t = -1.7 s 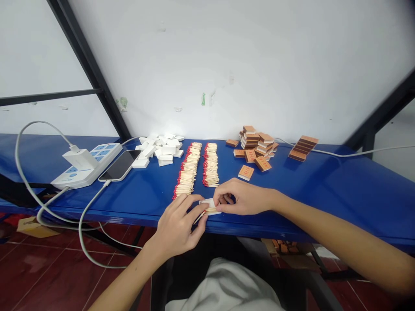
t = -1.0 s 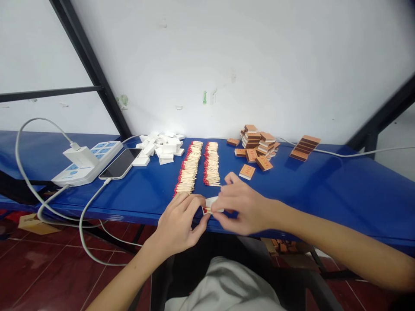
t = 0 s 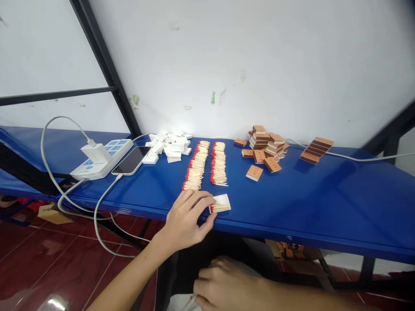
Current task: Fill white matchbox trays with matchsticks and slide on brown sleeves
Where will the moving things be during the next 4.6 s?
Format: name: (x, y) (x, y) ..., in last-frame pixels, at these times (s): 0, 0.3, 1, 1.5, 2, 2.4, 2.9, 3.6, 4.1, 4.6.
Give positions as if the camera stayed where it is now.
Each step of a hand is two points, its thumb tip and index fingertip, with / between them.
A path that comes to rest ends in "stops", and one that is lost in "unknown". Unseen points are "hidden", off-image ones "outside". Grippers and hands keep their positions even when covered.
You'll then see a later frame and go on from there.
right hand: (198, 302)/(205, 295) (226, 223)/(225, 224) (220, 209)/(214, 210) (224, 211)/(217, 210) (226, 184)/(223, 184) (226, 186)/(226, 189) (223, 189)/(223, 191) (222, 189)/(225, 191) (223, 183)/(220, 185) (222, 182)/(225, 186)

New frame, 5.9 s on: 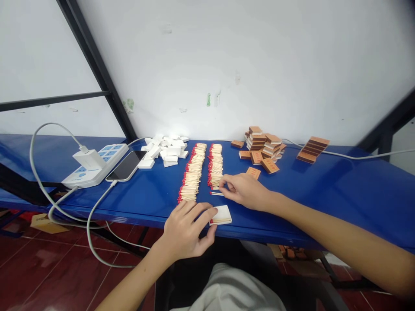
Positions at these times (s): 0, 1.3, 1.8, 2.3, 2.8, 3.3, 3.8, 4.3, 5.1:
right hand: (223, 189)/(222, 190) (219, 196)/(219, 198) (226, 196)/(215, 199) (225, 195)/(215, 197) (220, 196)/(216, 199) (225, 186)/(220, 186) (224, 187)/(223, 188) (225, 188)/(225, 189) (225, 190)/(223, 192)

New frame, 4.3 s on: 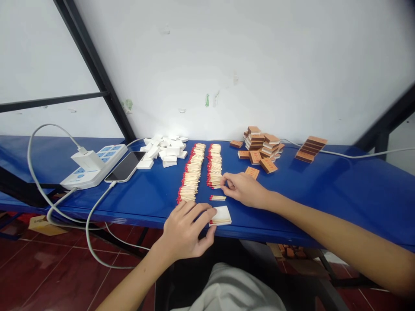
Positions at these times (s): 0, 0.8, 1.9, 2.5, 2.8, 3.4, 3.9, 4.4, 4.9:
right hand: (225, 188)/(224, 189) (225, 190)/(222, 192) (225, 193)/(223, 198) (228, 195)/(222, 195) (229, 197)/(222, 196) (225, 196)/(220, 195) (221, 196)/(216, 198) (227, 190)/(218, 190) (226, 190)/(215, 190)

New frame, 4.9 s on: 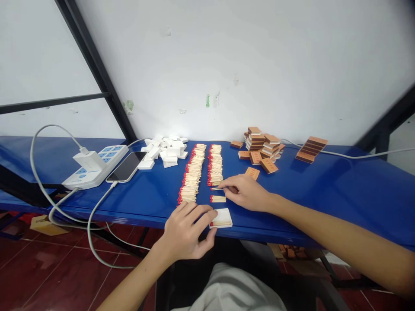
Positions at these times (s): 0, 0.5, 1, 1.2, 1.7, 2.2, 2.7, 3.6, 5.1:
right hand: (226, 190)/(216, 190) (226, 192)/(219, 193) (227, 188)/(218, 186) (227, 188)/(218, 187) (227, 190)/(218, 188) (227, 191)/(215, 189) (226, 191)/(218, 193) (221, 196)/(219, 195) (217, 200)/(216, 198)

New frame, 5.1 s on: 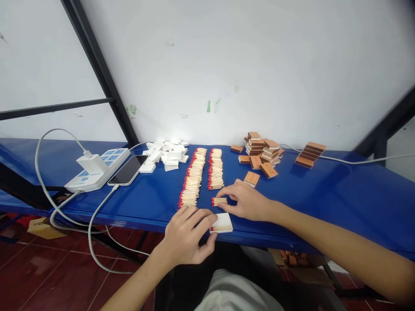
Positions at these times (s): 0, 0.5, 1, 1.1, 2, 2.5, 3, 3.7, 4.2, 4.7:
bunch of red-tipped matchsticks: (219, 201) (219, 201) (219, 202) (219, 202) (219, 202) (220, 204) (220, 203) (224, 203) (225, 202) (218, 220)
right hand: (218, 204)/(217, 202) (219, 204)/(219, 202) (219, 204)/(218, 202) (219, 204)/(217, 201) (218, 205)/(216, 204) (217, 206)/(216, 207) (220, 205)/(217, 204) (224, 205)/(221, 205) (225, 204)/(220, 198) (221, 224)/(218, 215)

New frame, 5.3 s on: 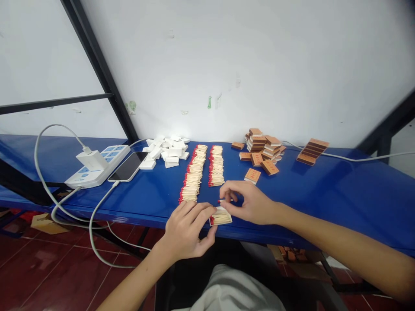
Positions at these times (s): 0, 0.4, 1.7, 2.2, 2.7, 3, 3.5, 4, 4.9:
right hand: (224, 204)/(224, 201) (226, 201)/(228, 203) (225, 195)/(228, 200) (222, 204)/(223, 208) (223, 200)/(225, 203) (224, 195)/(218, 186) (224, 194)/(215, 189) stops

